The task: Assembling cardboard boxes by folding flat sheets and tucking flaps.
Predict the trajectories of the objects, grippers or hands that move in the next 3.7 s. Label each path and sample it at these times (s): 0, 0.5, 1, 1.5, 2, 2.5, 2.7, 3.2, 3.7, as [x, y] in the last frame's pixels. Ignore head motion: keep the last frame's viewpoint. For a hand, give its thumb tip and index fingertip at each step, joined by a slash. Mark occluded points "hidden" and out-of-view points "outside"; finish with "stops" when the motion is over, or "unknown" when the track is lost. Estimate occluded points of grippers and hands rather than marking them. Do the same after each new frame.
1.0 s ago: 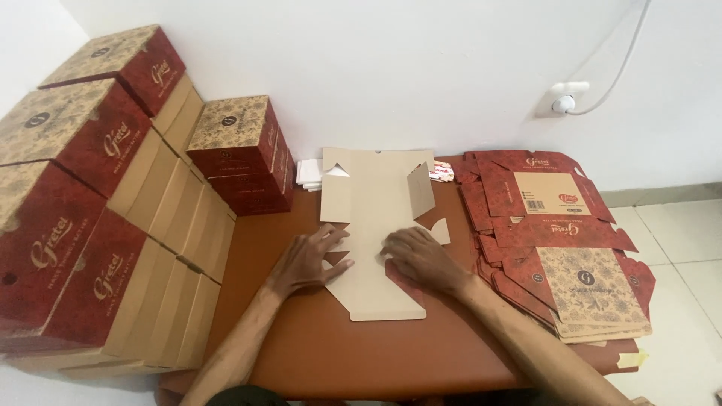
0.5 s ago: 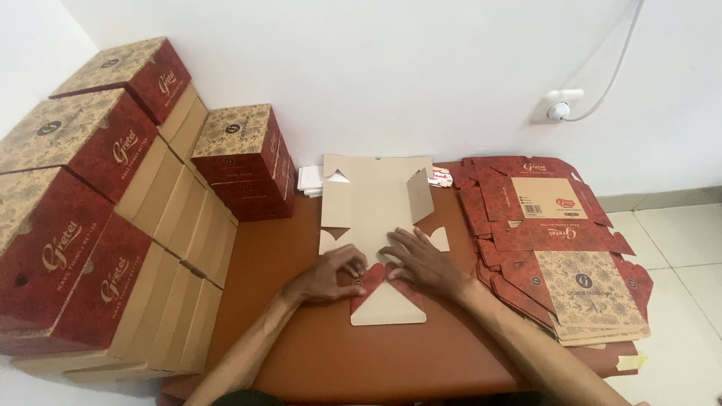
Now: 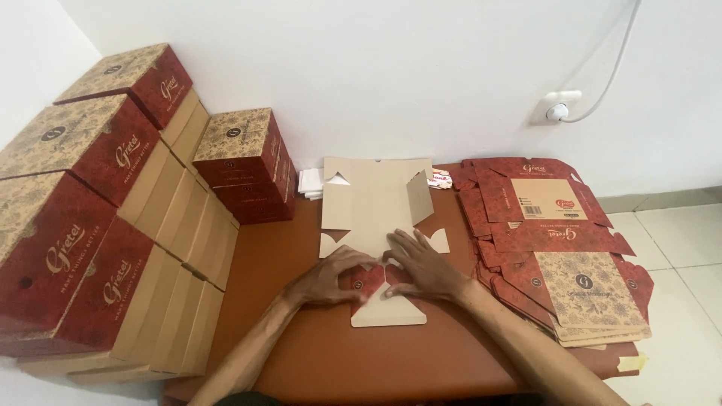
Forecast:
red and tan cardboard box blank: [379, 237] [381, 237] [381, 237] [380, 236] [382, 235] [383, 232] [381, 221] [375, 223] [384, 240]
left hand: [367, 306]/[379, 264] [345, 291]/[353, 272] [375, 345]/[357, 304] [385, 314]/[361, 304] [379, 330]/[392, 300] [365, 288]/[368, 289] [344, 250]/[350, 244] [342, 249]/[319, 214] [352, 255]/[326, 210]
right hand: [383, 297]/[381, 258] [415, 277]/[402, 260] [424, 266]/[439, 270] [406, 315]/[409, 273] [421, 230]/[421, 204] [435, 211]/[425, 212] [445, 266]/[409, 234] [425, 236]/[425, 237] [425, 226]/[443, 212]

